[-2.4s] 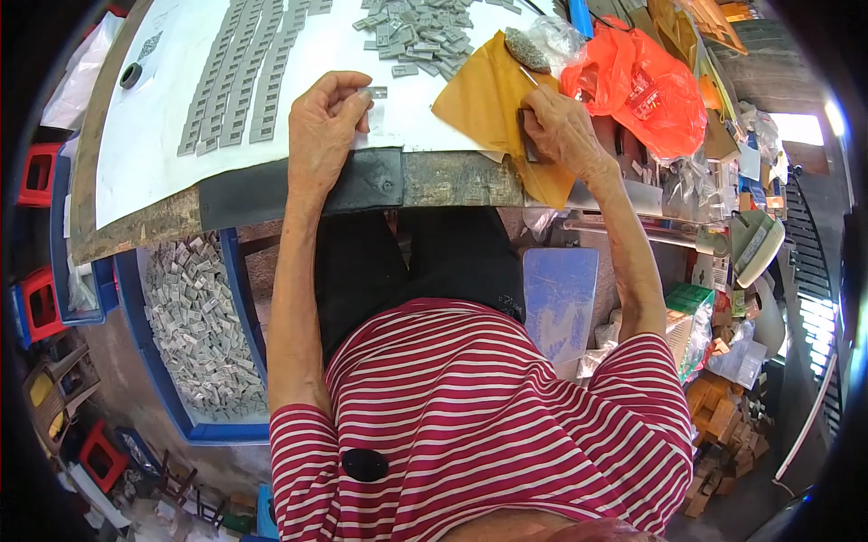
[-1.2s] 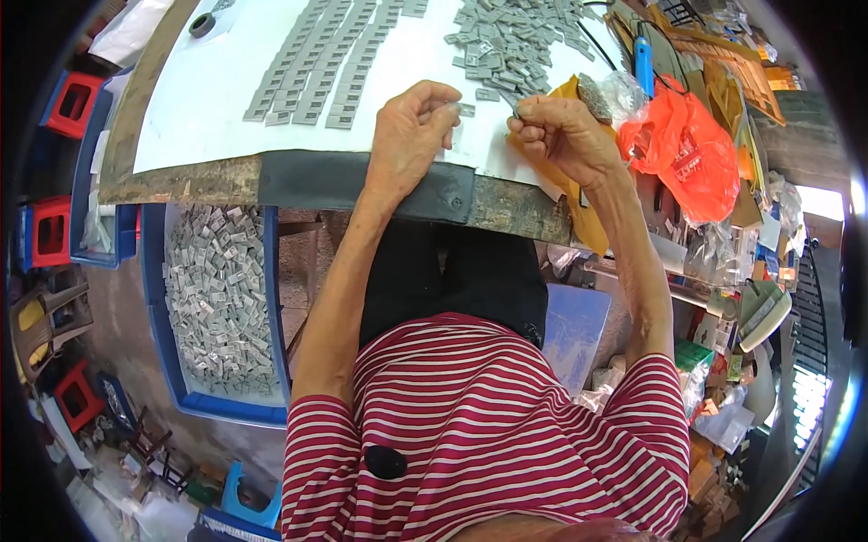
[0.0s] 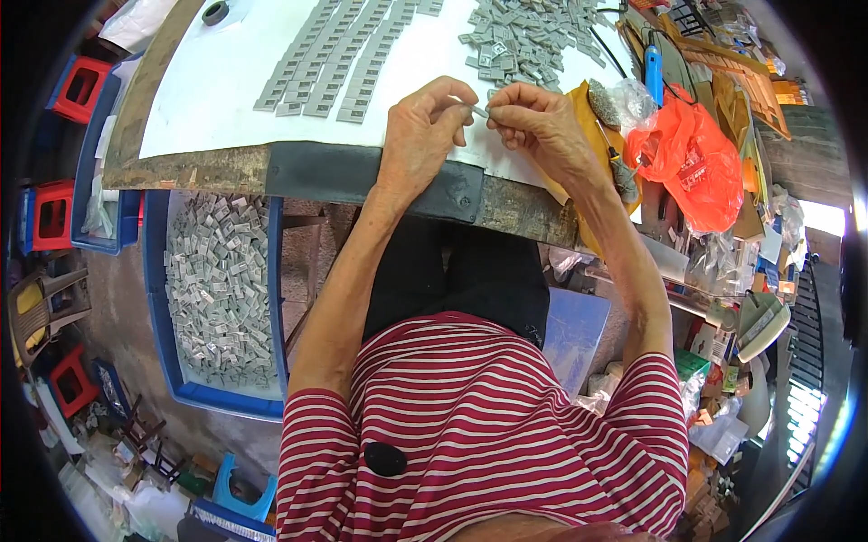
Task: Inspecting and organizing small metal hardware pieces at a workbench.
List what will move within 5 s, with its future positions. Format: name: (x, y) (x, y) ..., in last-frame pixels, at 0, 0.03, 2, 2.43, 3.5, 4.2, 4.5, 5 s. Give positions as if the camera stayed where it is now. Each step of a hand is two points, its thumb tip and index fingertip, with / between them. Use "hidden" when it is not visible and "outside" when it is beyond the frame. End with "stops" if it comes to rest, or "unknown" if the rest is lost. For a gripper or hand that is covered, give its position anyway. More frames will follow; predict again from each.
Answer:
small grey rectangular plate: (477, 111) (477, 111) (475, 104) (470, 78) (428, 25) (428, 24) stops
left hand: (468, 114)/(473, 103) (469, 115)/(474, 104) (468, 105)/(470, 91) (454, 99)/(453, 79) (459, 108)/(464, 89) (462, 111)/(470, 96) stops
right hand: (496, 109)/(492, 110) (495, 109)/(493, 110) (482, 117)/(484, 102) (483, 95)/(484, 82) (442, 30)/(444, 21) (440, 26)/(442, 20) stops

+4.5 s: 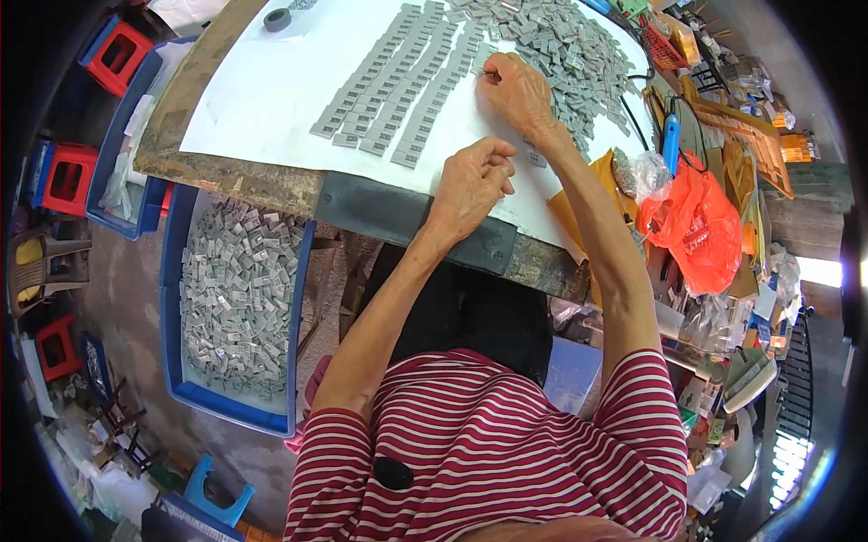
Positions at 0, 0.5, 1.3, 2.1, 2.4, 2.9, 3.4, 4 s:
left hand: (503, 170)/(512, 157) (505, 174)/(514, 161) (506, 175)/(512, 162) (502, 169)/(507, 159) (493, 168)/(497, 162) (493, 169)/(494, 161) (501, 158)/(505, 148) (541, 99)/(538, 77)
right hand: (490, 76)/(492, 70) (489, 78)/(490, 71) (537, 131)/(535, 124) (688, 433)/(685, 422) (718, 428)/(715, 420) (699, 454)/(691, 451) (696, 485)/(686, 483) (706, 500)/(692, 502)

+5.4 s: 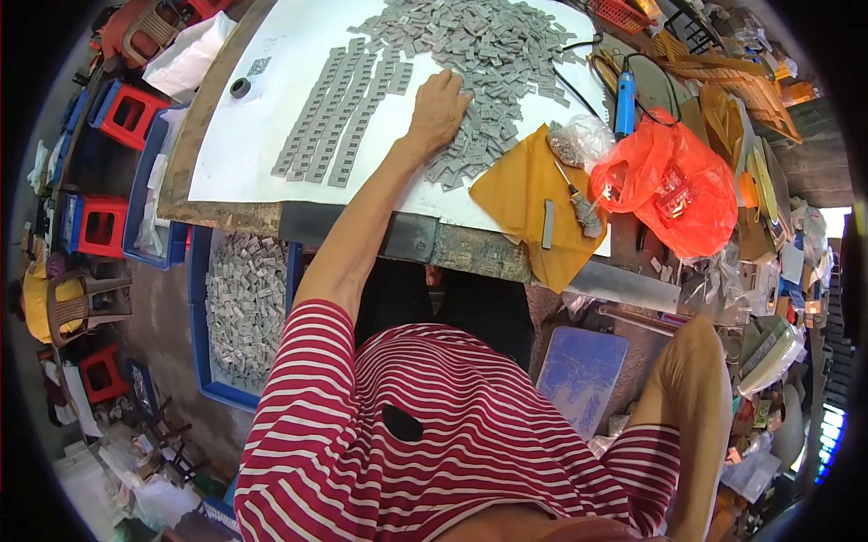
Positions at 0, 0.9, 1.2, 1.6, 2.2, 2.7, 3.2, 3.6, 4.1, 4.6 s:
left hand: (471, 100)/(464, 89) (450, 159)/(451, 134) (437, 170)/(441, 144) (429, 172)/(430, 149) (428, 171)/(432, 149) (420, 167)/(425, 145) (421, 166)/(426, 143) (419, 163)/(423, 144) (421, 167)/(429, 150) (458, 184)/(452, 171)
right hand: (658, 525)/(631, 527) (544, 381)/(518, 352) (525, 357)/(507, 335) (571, 250)/(565, 239) (560, 203)/(562, 199) (561, 204)/(560, 199) (567, 208)/(566, 202) (567, 209)/(565, 203) (571, 202)/(572, 197) (593, 191)/(594, 194)

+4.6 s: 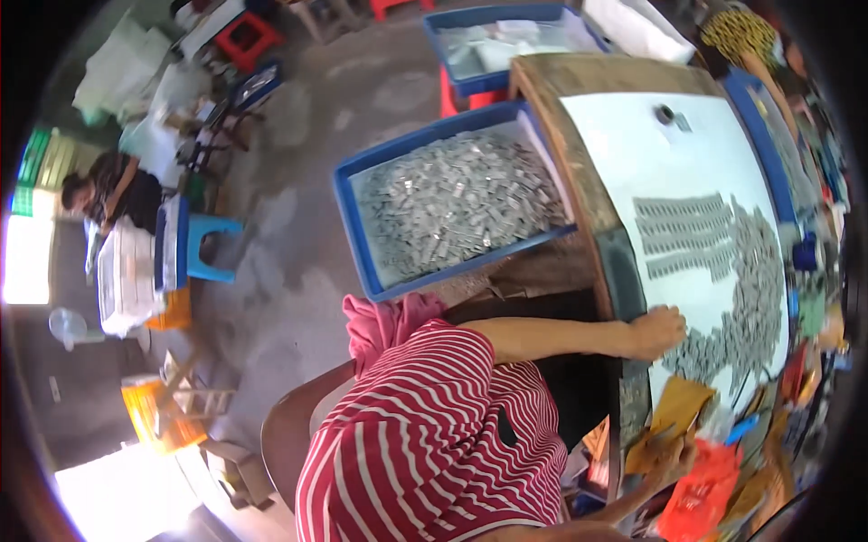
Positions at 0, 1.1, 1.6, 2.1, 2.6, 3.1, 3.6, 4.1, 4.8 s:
left hand: (660, 349)/(669, 341) (664, 350)/(674, 341) (660, 354)/(672, 344) (661, 350)/(669, 343) (661, 348)/(673, 342) (668, 329)/(681, 330) (670, 364)/(676, 370) (672, 384)/(674, 377) (676, 371)/(669, 371)
right hand: (684, 440)/(682, 441) (683, 431)/(678, 434) (690, 430)/(681, 438) (689, 429)/(681, 435) (688, 430)/(680, 436) (670, 423)/(675, 423) (672, 391)/(667, 393) (664, 391)/(663, 391) (673, 380)/(665, 381)

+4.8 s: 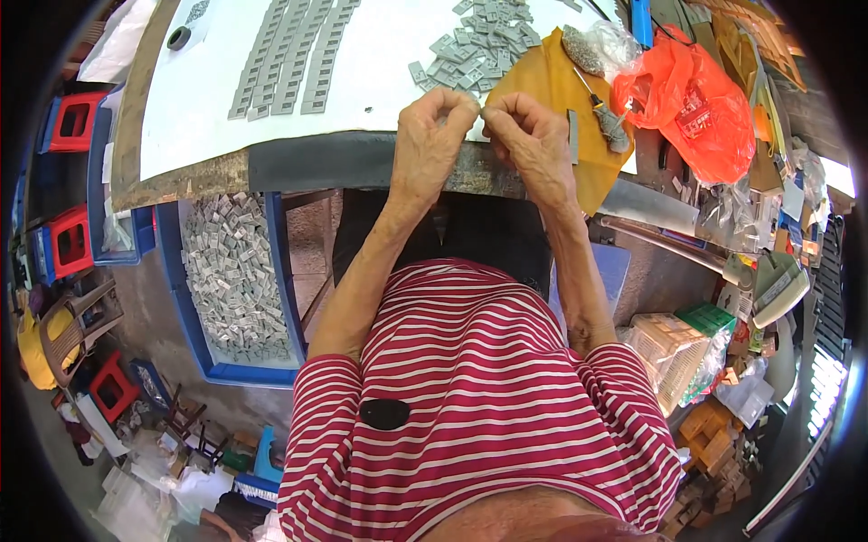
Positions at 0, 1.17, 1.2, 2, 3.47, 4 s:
small grey rectangular plate: (479, 111) (481, 114) (481, 114) (473, 121) (457, 121) (438, 95)
left hand: (476, 105)/(476, 111) (472, 115)/(480, 102) (472, 114)/(478, 101) (460, 119)/(467, 95) (448, 122)/(454, 106) (426, 95)/(428, 79)
right hand: (487, 113)/(487, 122) (507, 114)/(504, 124) (507, 114)/(504, 124) (491, 123)/(494, 132) (469, 123)/(467, 127) (453, 109)/(455, 93)

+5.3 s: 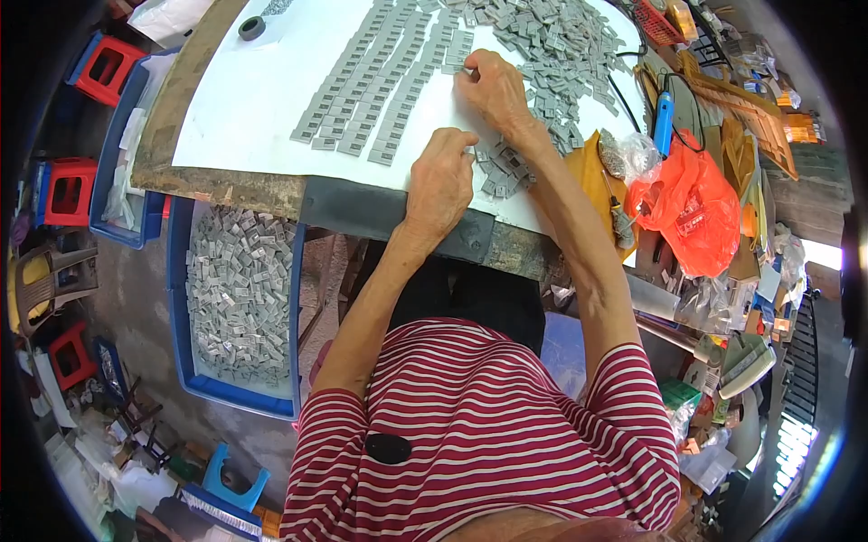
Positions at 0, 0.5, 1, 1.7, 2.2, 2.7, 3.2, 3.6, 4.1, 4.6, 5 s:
small grey rectangular plate: hidden hidden hidden (474, 152) (464, 156) (471, 160) (472, 151) (476, 151) (479, 154) (484, 157) (491, 159)
thin shiny metal insert: hidden hidden hidden hidden hidden hidden hidden (606, 196) (560, 179) (515, 160) (504, 157)
left hand: (465, 155)/(472, 139) (466, 154)/(472, 141) (464, 153)/(472, 140) (469, 158)/(480, 143) (472, 163)/(471, 149) (470, 162)/(469, 151) (469, 158)/(473, 142) (469, 161)/(479, 137) (477, 161)/(482, 146) (483, 161)/(493, 148) (482, 163)/(489, 151)
right hand: (465, 73)/(470, 65) (452, 73)/(465, 64) (450, 67)/(469, 60) (608, 168)/(604, 163) (601, 214)/(602, 208) (594, 211)/(596, 205) (595, 213)/(599, 209) (608, 202)/(605, 202) (568, 181)/(566, 190) (523, 161)/(519, 159) (512, 159)/(507, 159)

